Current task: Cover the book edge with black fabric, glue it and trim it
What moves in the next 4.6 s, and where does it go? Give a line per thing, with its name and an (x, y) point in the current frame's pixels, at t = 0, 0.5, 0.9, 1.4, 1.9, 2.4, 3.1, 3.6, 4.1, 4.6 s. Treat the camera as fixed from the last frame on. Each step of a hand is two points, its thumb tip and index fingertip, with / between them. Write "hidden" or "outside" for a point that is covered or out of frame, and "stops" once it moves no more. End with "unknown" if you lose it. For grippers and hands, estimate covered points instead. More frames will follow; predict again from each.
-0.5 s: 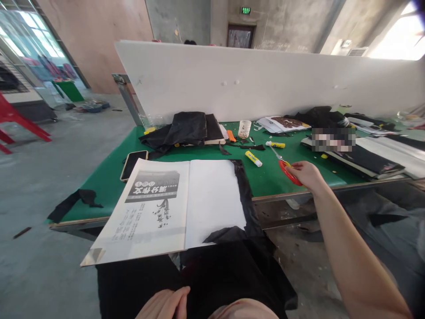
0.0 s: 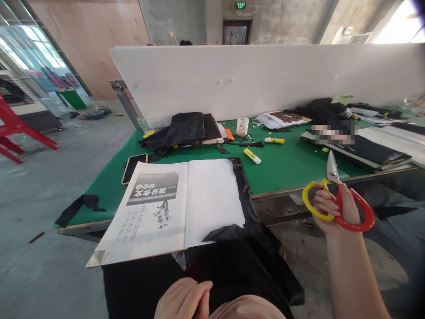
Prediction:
scissors with red and yellow handles: (335, 188) (333, 181) (328, 188) (294, 201) (278, 210) (275, 214) (266, 218) (266, 220) (260, 222) (254, 222)
right hand: (337, 184)/(318, 187) (310, 194)/(310, 186) (318, 191)/(304, 193) (289, 214)/(284, 201) (287, 227)/(273, 205) (285, 232)/(269, 209) (273, 231)/(267, 217) (271, 230)/(278, 217) (268, 240)/(263, 219) (259, 239)/(263, 220)

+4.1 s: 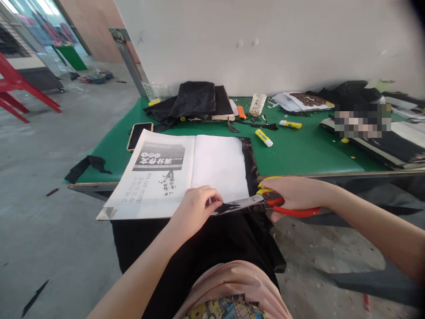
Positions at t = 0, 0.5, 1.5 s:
scissors with red and yellow handles: (267, 201) (260, 200) (292, 169)
small black fabric scrap: (224, 207) (222, 206) (188, 187)
left hand: (222, 202)/(224, 206) (221, 201)/(224, 205) (181, 192)/(179, 194)
right hand: (274, 217)/(270, 198) (264, 216)/(270, 199) (294, 174)/(302, 173)

